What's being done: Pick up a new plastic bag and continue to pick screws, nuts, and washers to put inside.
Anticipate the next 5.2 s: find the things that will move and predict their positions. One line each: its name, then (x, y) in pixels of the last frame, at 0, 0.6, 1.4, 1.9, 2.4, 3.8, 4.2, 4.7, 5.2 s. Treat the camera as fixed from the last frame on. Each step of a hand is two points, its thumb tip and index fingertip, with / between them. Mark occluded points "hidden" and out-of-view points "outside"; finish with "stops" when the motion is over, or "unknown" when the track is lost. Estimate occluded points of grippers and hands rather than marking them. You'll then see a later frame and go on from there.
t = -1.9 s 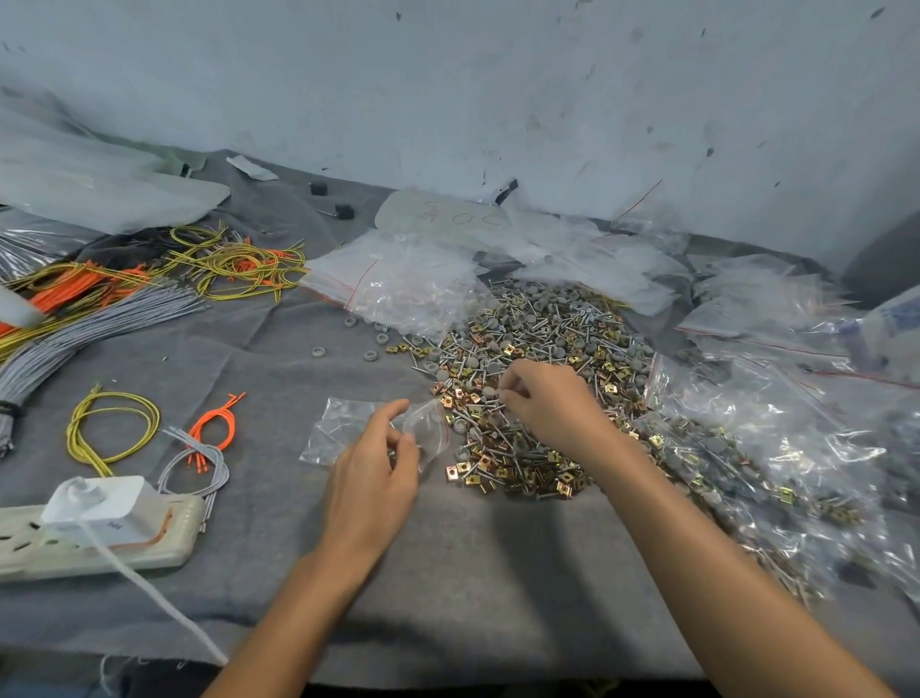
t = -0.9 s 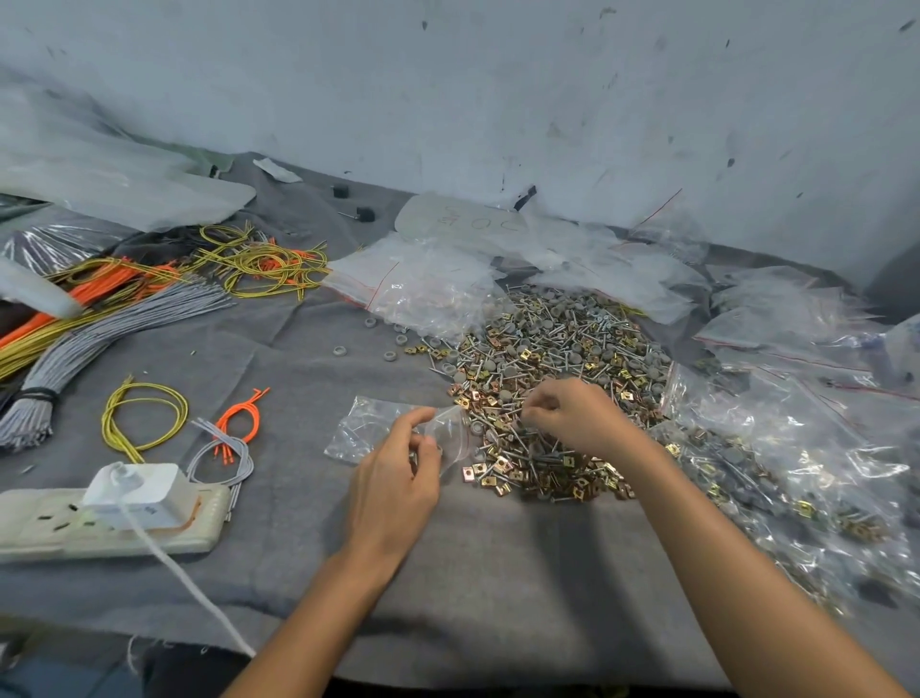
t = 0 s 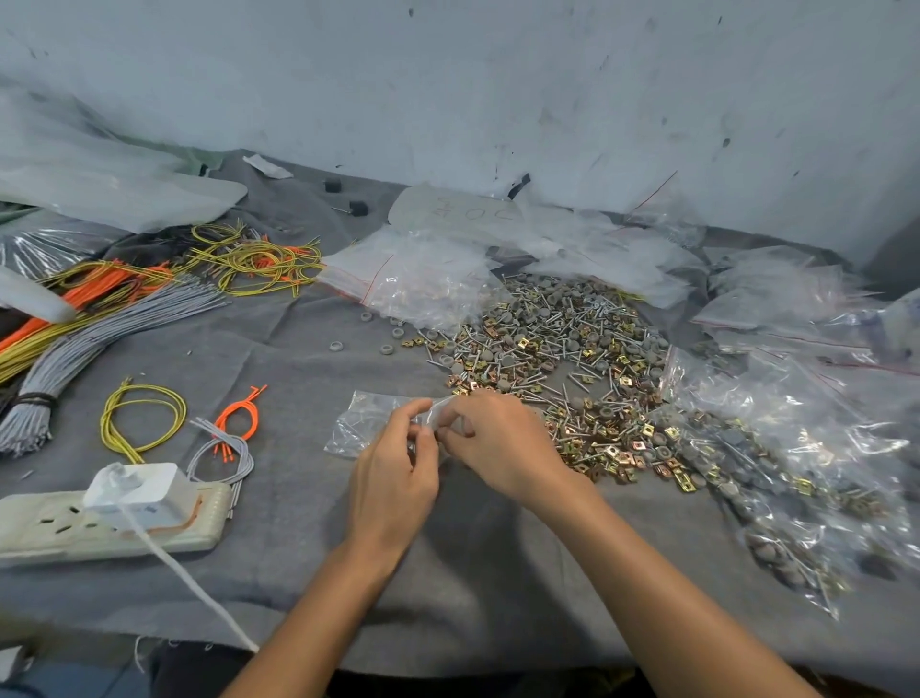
small clear zip bag: (379, 423) (389, 425) (390, 424) (382, 425) (385, 424) (386, 422) (378, 423) (377, 422) (420, 407)
left hand: (425, 428)/(432, 401) (424, 428)/(432, 400) (427, 427)/(432, 399) (425, 426)/(431, 400) (421, 427)/(428, 399) (424, 426)/(431, 400) (424, 426)/(431, 399) (414, 421)/(421, 395) (401, 398)/(408, 381)
right hand: (442, 426)/(436, 425) (554, 398)/(542, 399) (524, 398)/(522, 396) (440, 426)/(434, 419) (517, 417)/(511, 414) (508, 414)/(490, 408) (457, 418)/(453, 421) (457, 419)/(433, 425) (474, 391)/(451, 378)

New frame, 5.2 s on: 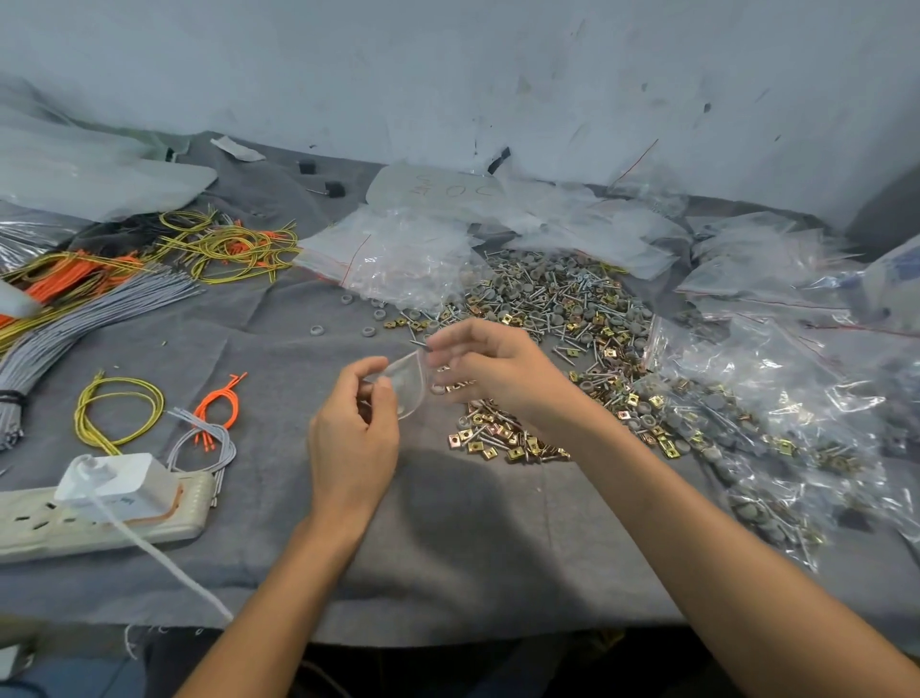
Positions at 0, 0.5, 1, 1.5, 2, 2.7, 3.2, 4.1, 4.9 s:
small clear zip bag: (400, 386) (375, 407) (365, 409) (362, 408) (352, 407) (366, 409) stops
left hand: (379, 378)/(386, 361) (395, 398)/(403, 378) stops
right hand: (455, 367)/(430, 355) (499, 454)/(493, 452) (476, 430)/(467, 421) (427, 395)/(419, 393) (411, 407)/(410, 403) (442, 437)/(445, 425) (459, 424)/(457, 411) (474, 387)/(467, 386) (455, 414)/(450, 409)

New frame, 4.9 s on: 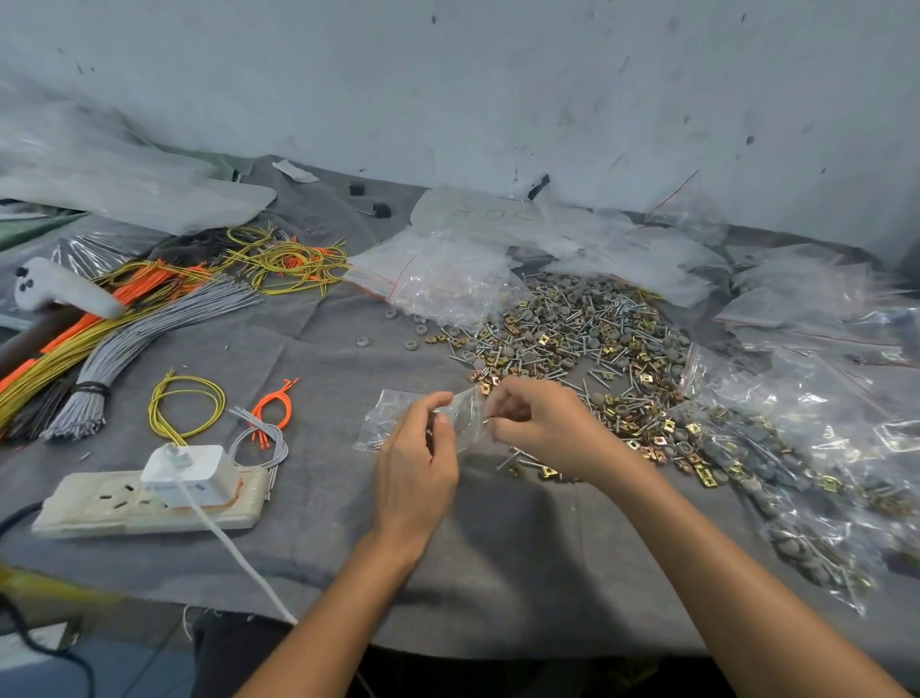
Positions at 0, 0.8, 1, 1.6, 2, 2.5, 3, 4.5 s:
right hand: (495, 428)/(491, 423) (462, 415)/(467, 407) (504, 428)/(520, 434) (509, 434)/(504, 435) (488, 431)/(487, 418) (511, 405)/(534, 423) (548, 478)/(546, 467) (521, 425)/(527, 430)

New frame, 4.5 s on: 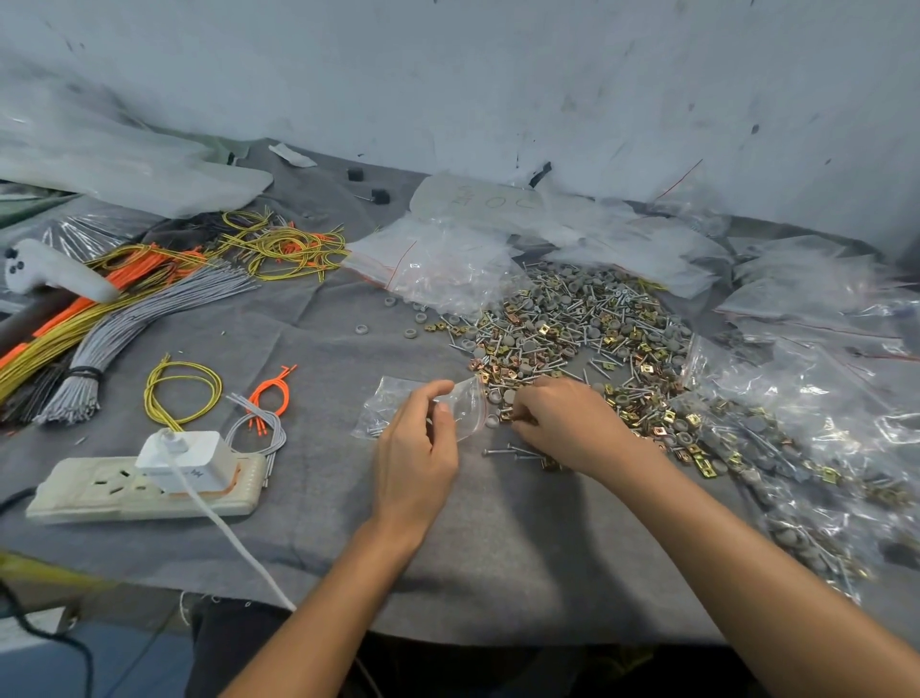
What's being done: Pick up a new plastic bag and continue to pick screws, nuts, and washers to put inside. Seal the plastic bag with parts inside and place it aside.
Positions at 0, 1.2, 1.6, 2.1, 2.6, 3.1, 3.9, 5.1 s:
small clear zip bag: (408, 407) (398, 403) (420, 407) (500, 402) (565, 389) (558, 427) (577, 430) (676, 412)
left hand: (440, 406)/(450, 385) (438, 407)/(448, 386) (453, 407)/(452, 387) (480, 377)/(474, 367) (515, 338)/(515, 338) (543, 376)/(544, 372) (543, 374)/(549, 368) (656, 475)/(647, 461)
right hand: (521, 415)/(526, 420) (456, 406)/(453, 400) (498, 416)/(461, 376) (501, 349)/(497, 354) (581, 340)/(569, 349) (549, 381)/(553, 380) (612, 385)/(619, 386) (699, 373)/(692, 383)

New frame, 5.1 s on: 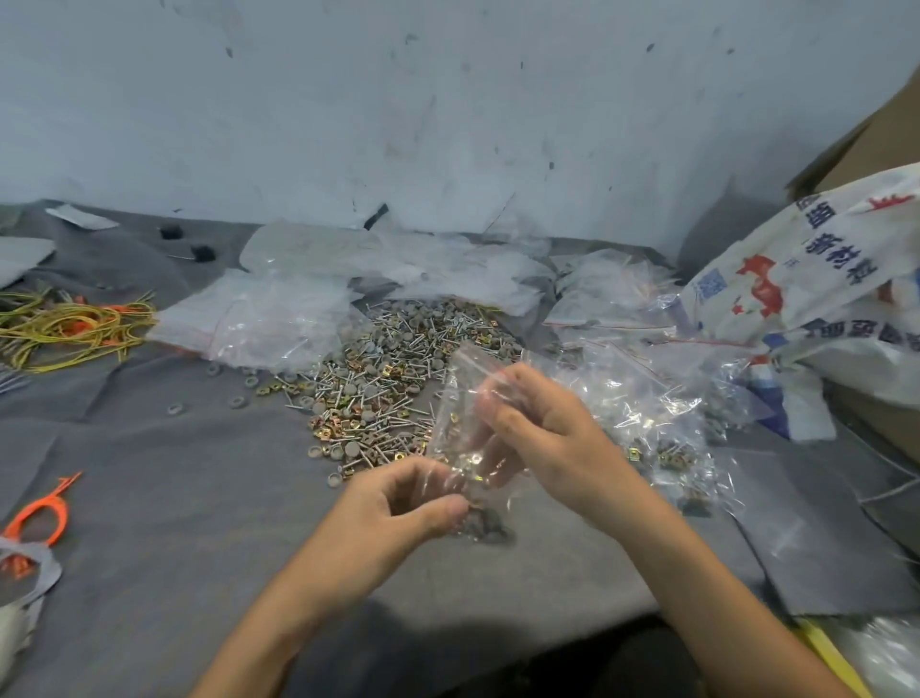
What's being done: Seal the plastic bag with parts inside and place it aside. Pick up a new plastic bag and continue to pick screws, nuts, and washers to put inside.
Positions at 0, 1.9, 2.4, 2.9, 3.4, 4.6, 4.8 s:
small clear zip bag: (474, 439) (623, 405) stops
small clear zip bag: hidden hidden (330, 507) (315, 520) (220, 534) (242, 477) (241, 477)

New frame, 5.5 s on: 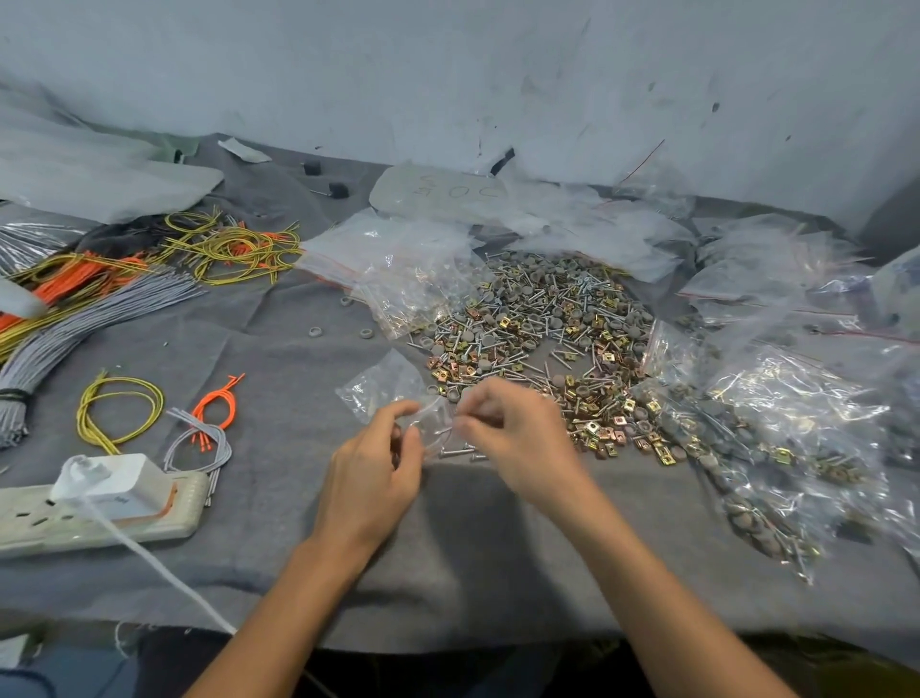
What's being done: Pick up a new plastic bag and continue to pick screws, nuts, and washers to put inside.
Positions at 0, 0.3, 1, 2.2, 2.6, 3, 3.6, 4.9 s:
right hand: (455, 424)/(460, 420) (414, 430)/(409, 422) (547, 407)/(544, 401) (458, 421)/(462, 426) (417, 423)/(413, 411) (553, 404)/(545, 396) (548, 390)/(546, 395) (514, 379)/(507, 380)

